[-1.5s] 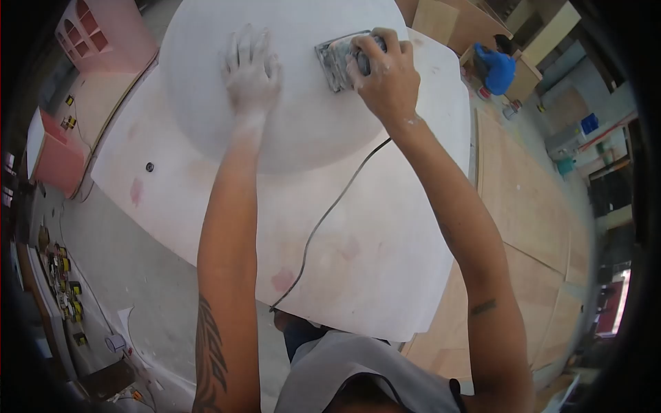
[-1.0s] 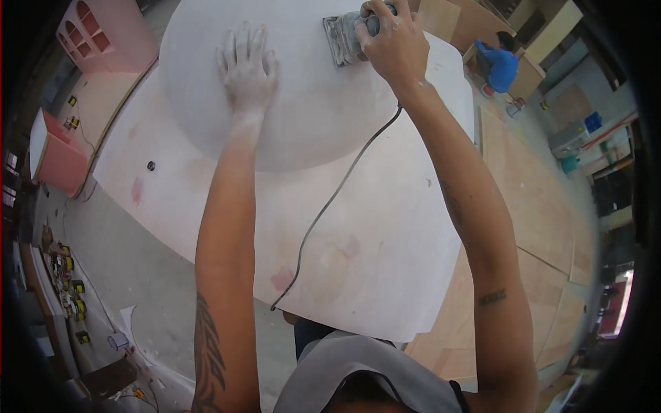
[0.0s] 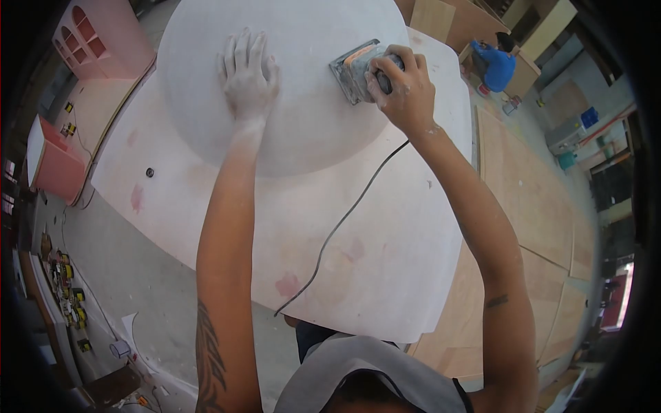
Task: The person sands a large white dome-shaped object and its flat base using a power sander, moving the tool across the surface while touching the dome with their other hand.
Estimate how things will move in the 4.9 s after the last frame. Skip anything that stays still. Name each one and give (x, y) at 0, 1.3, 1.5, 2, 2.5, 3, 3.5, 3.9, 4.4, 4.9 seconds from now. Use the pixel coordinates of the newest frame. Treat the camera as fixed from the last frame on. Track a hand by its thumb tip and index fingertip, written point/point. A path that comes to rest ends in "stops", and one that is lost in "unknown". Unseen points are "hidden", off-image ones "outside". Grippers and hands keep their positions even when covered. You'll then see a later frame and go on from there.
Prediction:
dusty grey corded palm sander: (362, 71) (353, 24) (341, 36) (319, 45) (309, 81) (304, 83) (278, 64) (282, 30) (267, 49) (270, 62)
right hand: (371, 75)/(373, 68) (361, 5)/outside (349, 16)/(356, 8) (327, 36)/(321, 25) (319, 104)/(307, 101) (316, 108)/(306, 106) (286, 70)/(276, 64) (285, 8)/outside (272, 36)/(270, 26) (274, 60)/(266, 53)

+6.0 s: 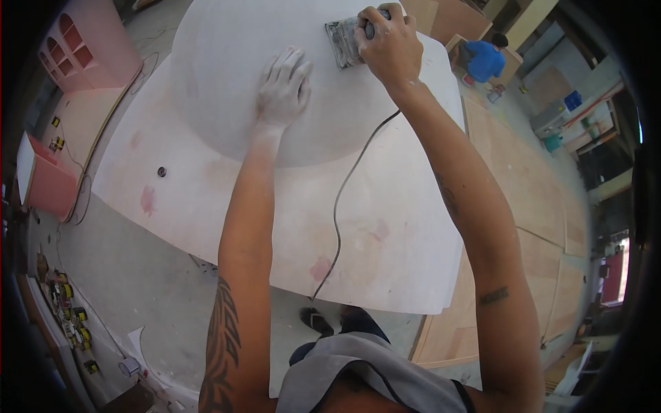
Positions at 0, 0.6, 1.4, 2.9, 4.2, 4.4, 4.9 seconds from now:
dusty grey corded palm sander: (353, 40) (349, 27) (343, 21) (324, 23) (350, 50) (358, 59) (357, 61)
left hand: (304, 77)/(310, 61) (306, 77)/(311, 62) (305, 77)/(307, 64) (282, 69)/(279, 52) (302, 77)/(307, 58) stops
right hand: (364, 28)/(363, 22) (357, 7)/(360, 0) outside (326, 2)/outside (355, 42)/(355, 37) (363, 55)/(364, 50) (362, 62)/(363, 56)

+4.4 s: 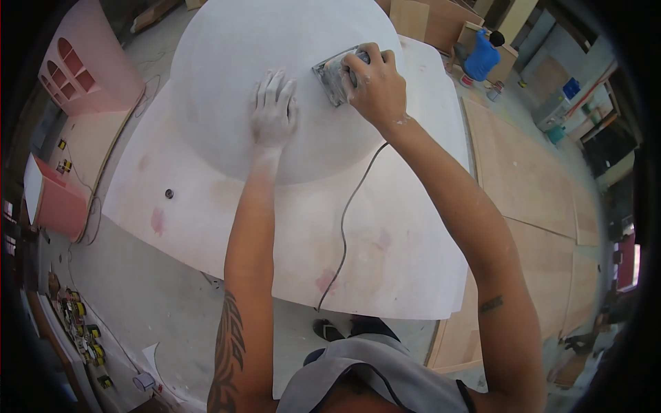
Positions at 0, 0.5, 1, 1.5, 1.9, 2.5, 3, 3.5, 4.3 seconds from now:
dusty grey corded palm sander: (341, 74) (340, 76) (333, 62) (361, 59) (368, 75) (351, 63) (347, 54) (344, 55) (337, 45)
right hand: (346, 70)/(345, 65) (345, 77)/(345, 71) (338, 53)/(338, 48) (368, 50)/(372, 42) (376, 76)/(378, 70) (358, 52)/(359, 46) (354, 39)/(356, 35) (354, 42)/(357, 36) (345, 25)/(348, 17)

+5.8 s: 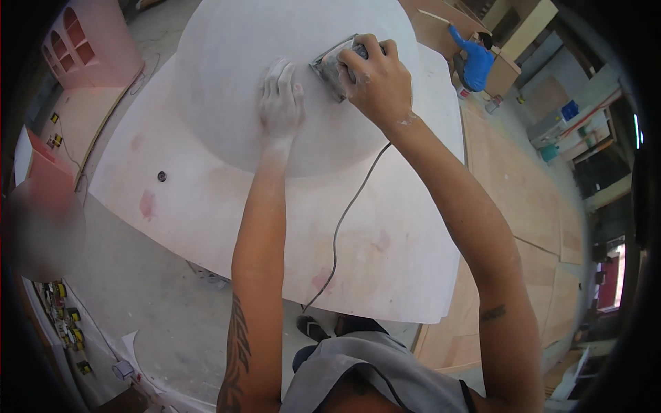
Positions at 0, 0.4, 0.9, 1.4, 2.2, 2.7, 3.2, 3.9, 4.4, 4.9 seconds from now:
dusty grey corded palm sander: (339, 67) (339, 17) (328, 67) (338, 35) outside (378, 41) (397, 59) outside (413, 49) (404, 30)
left hand: (296, 82)/(293, 61) (313, 93)/(328, 76) (296, 84)/(289, 60) (307, 76)/(289, 49) (358, 114)/(370, 101) (319, 66)/(310, 44) (328, 45)/(324, 14) (358, 57)/(333, 7) (345, 38)/(344, 14) (339, 37)/(341, 16)
right hand: (344, 64)/(342, 58) outside (331, 66)/(328, 57) (342, 17)/(340, 10) outside (378, 27)/(379, 22) (398, 55)/(395, 46) outside (420, 41)/(422, 36) (411, 16)/(412, 12)

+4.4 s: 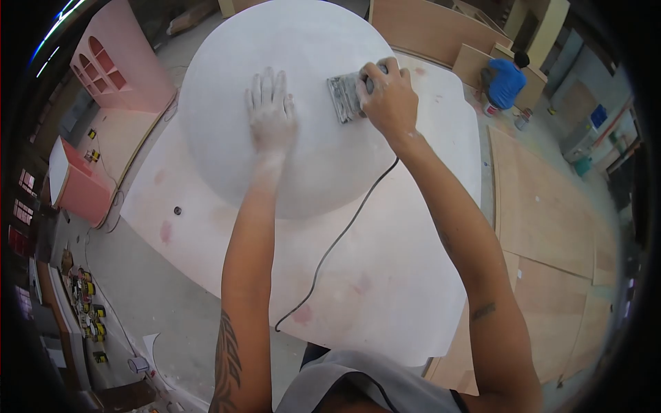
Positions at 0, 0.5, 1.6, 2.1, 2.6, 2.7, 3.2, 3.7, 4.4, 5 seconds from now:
dusty grey corded palm sander: (353, 94) (338, 76) (332, 105) (324, 111) (317, 102) (321, 115) (317, 106) (317, 91) (311, 29) (332, 114)
left hand: (288, 96)/(283, 72) (282, 96)/(281, 74) (274, 100)/(273, 85) (273, 101)/(273, 86) (271, 102)/(271, 85) (273, 104)/(273, 88) (271, 103)/(272, 86) (273, 104)/(272, 85) (326, 158)/(337, 145) (286, 109)/(283, 82)
right hand: (361, 83)/(364, 77) (343, 59)/(344, 54) (335, 94)/(337, 90) (328, 102)/(327, 98) (320, 86)/(322, 82) (325, 107)/(324, 104) (322, 94)/(320, 89) (324, 73)/(323, 67) (309, 4)/outside (335, 112)/(335, 104)

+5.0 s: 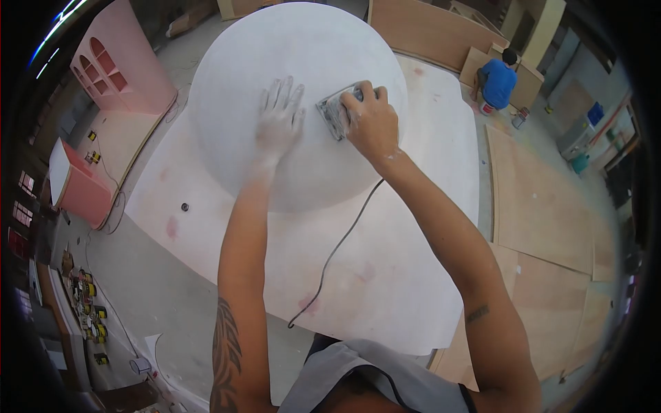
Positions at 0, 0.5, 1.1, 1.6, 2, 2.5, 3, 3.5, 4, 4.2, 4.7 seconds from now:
dusty grey corded palm sander: (342, 109) (320, 60) (306, 17) (270, 77) (274, 92) (261, 110) (248, 87) (243, 53) (226, 109) (231, 92) (238, 99)
left hand: (298, 105)/(295, 80) (274, 67)/(267, 46) (255, 34)/(256, 22) (249, 65)/(248, 47) (276, 146)/(270, 121) (263, 178)/(253, 159) (219, 89)/(211, 76) (217, 82)/(212, 68) (216, 84)/(212, 70) (217, 85)/(211, 71) (224, 102)/(223, 85)
right hand: (344, 107)/(344, 100) (321, 41)/(321, 35) outside (273, 64)/(271, 58) (278, 83)/(275, 78) (246, 121)/(237, 115) (242, 87)/(237, 80) (236, 34)/(240, 24) (228, 104)/(229, 99) (235, 78)/(238, 73) (241, 85)/(247, 79)

